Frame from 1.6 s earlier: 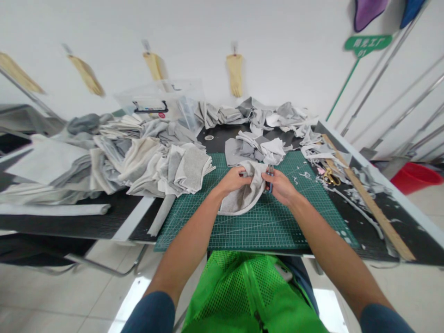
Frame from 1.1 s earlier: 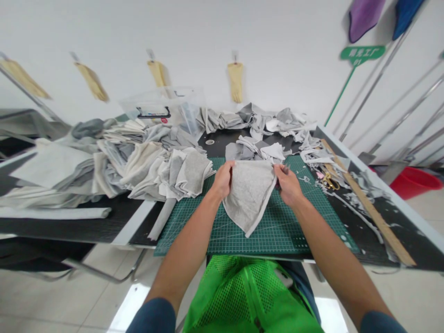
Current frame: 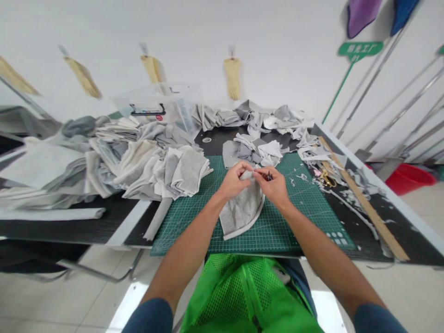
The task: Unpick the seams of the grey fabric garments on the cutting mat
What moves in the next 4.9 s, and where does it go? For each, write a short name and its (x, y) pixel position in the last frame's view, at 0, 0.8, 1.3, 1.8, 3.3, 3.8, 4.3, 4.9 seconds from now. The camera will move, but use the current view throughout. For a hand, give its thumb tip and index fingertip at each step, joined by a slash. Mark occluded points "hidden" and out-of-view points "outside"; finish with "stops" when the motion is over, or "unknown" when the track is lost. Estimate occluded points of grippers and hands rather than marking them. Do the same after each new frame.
light grey fabric piece: (241, 207) (240, 188) (249, 172) (248, 172) (226, 187) (247, 180) (250, 199) (250, 200)
small dark thread snips: (266, 176) (271, 173) (299, 153) (299, 149) (257, 182) (292, 164) (281, 176) hidden
left hand: (252, 185)/(251, 172) (230, 159)/(225, 157) (214, 152)/(214, 150) (205, 153)/(207, 149) (204, 159)/(199, 157) (212, 160)/(209, 152) (220, 184)/(221, 177) (226, 189)/(221, 194)
right hand: (255, 174)/(254, 172) (257, 176)/(266, 178) (284, 152)/(284, 154) (286, 149)/(286, 149) (250, 178)/(252, 178) (281, 159)/(280, 163) (275, 179)/(275, 179) (282, 178)/(280, 178)

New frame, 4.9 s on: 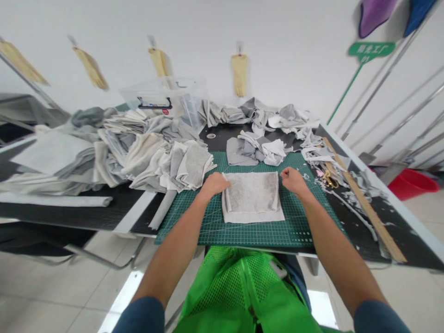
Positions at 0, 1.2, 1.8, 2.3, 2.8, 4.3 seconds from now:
light grey fabric piece: (252, 196) (251, 196) (250, 181) (249, 181) (256, 173) (217, 178)
small dark thread snips: hidden (284, 184) (286, 180) (290, 168) (313, 155) (234, 172)
left hand: (228, 184)/(224, 189) (225, 170)/(223, 174) (222, 170)/(219, 161) (221, 166)/(224, 163) unknown
right hand: (284, 177)/(282, 176) (274, 170)/(281, 175) (280, 170)/(287, 170) (282, 168)/(281, 164) (307, 152)/(304, 157) (223, 176)/(226, 173)

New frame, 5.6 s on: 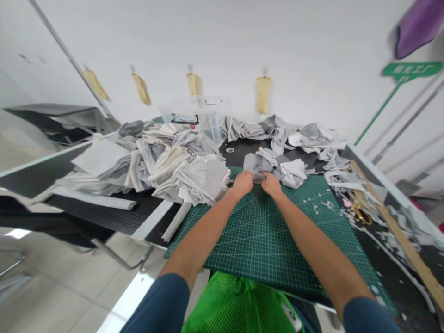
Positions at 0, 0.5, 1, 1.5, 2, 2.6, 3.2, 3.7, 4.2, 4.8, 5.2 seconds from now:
small grey fabric piece: (253, 167) (251, 176) (251, 180) (264, 196) (264, 204) (267, 216) (266, 215) (265, 218) (266, 218) (269, 212) (268, 217)
large grey fabric piece: (264, 164) (267, 171) (268, 174) (267, 168) (267, 176) stops
small dark thread snips: hidden hidden hidden hidden hidden (290, 195) (286, 198) (280, 200) (280, 198) (294, 196) (270, 208)
left hand: (249, 181)/(252, 180) (266, 199)/(272, 202) (260, 194)/(264, 192) (276, 211)/(272, 206) (250, 192)/(248, 189) (272, 206)/(274, 194) (259, 206)/(258, 204) (267, 198)/(263, 203) (271, 204)/(280, 202) (259, 205)/(264, 201) (255, 200)/(258, 195)
right hand: (266, 183)/(261, 177) (274, 182)/(269, 179) (267, 187)/(266, 189) (277, 171)/(276, 164) (297, 192)/(297, 192) (278, 197)/(280, 196) (275, 198)/(276, 204) (268, 203)/(267, 197) (272, 196)/(270, 194) (289, 195)/(286, 190) (264, 212)/(255, 208)

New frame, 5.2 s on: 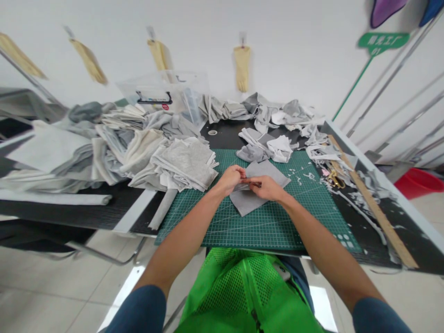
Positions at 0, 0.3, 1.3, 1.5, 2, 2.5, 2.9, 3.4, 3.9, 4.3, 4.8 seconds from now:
small grey fabric piece: (255, 192) (257, 191) (257, 194) (257, 194) (258, 190) (255, 188) (252, 180) (245, 184) (245, 190) (246, 197) (244, 189)
small dark thread snips: (257, 184) (261, 177) (265, 176) (267, 174) (277, 170) (272, 168) (282, 169) (277, 168) (265, 171) stops
left hand: (242, 178)/(245, 173) (243, 179)/(246, 172) (246, 175)/(250, 171) (248, 177)/(253, 170) (253, 174)/(257, 173) (248, 169)/(250, 169) (239, 164)/(236, 161) (234, 161)/(229, 157) (240, 166)/(235, 162) (242, 169)/(239, 166) (230, 161)/(228, 162)
right hand: (252, 189)/(242, 186) (253, 182)/(247, 177) (253, 175)/(252, 174) (255, 174)/(255, 176) (263, 168)/(264, 168) (265, 170)/(264, 162) (276, 169)/(276, 169) (268, 171)/(268, 165) (255, 174)/(254, 164) (255, 178)/(256, 177) (261, 178)/(260, 170)

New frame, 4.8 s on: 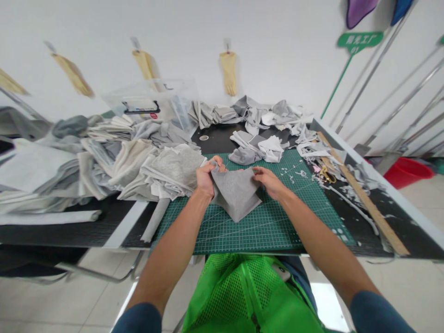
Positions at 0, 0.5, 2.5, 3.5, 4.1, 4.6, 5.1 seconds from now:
small grey fabric piece: (237, 192) (236, 176) (256, 192) (235, 174) (187, 164) (180, 160) (188, 167)
small dark thread snips: (257, 172) (275, 164) hidden hidden hidden hidden hidden
left hand: (219, 166)/(217, 167) (213, 160)/(211, 154) (254, 174)/(250, 161) (227, 178)/(232, 166) (189, 180)/(180, 165) (180, 173)/(172, 158) (224, 172)/(225, 172)
right hand: (253, 179)/(252, 172) (265, 161)/(267, 164) (251, 172)/(252, 176) (244, 182)/(241, 174) (192, 186)/(186, 185) (218, 167)/(216, 164) (251, 172)/(250, 167)

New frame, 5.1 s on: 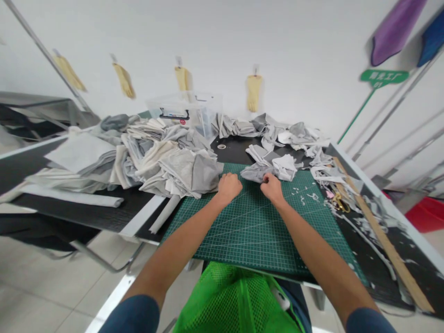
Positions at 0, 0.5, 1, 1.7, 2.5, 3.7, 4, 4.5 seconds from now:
large grey fabric piece: (255, 172) (255, 192) (248, 195) (254, 207) (257, 224) stops
small dark thread snips: hidden (276, 188) (269, 199) (273, 190) (268, 191) (267, 192) (270, 190) (272, 190)
left hand: (238, 183)/(238, 182) (246, 192)/(245, 190) (236, 186)/(240, 184) (239, 192)/(242, 186) (243, 189)/(248, 186) (254, 185)/(253, 185) (252, 182)/(252, 186) (258, 190)/(257, 186)
right hand: (263, 187)/(262, 182) (271, 194)/(270, 191) (260, 204)/(267, 213) (266, 193)/(269, 189) (259, 193)/(257, 186) (254, 191)/(256, 190) (259, 188)/(258, 186) (261, 186)/(260, 188)

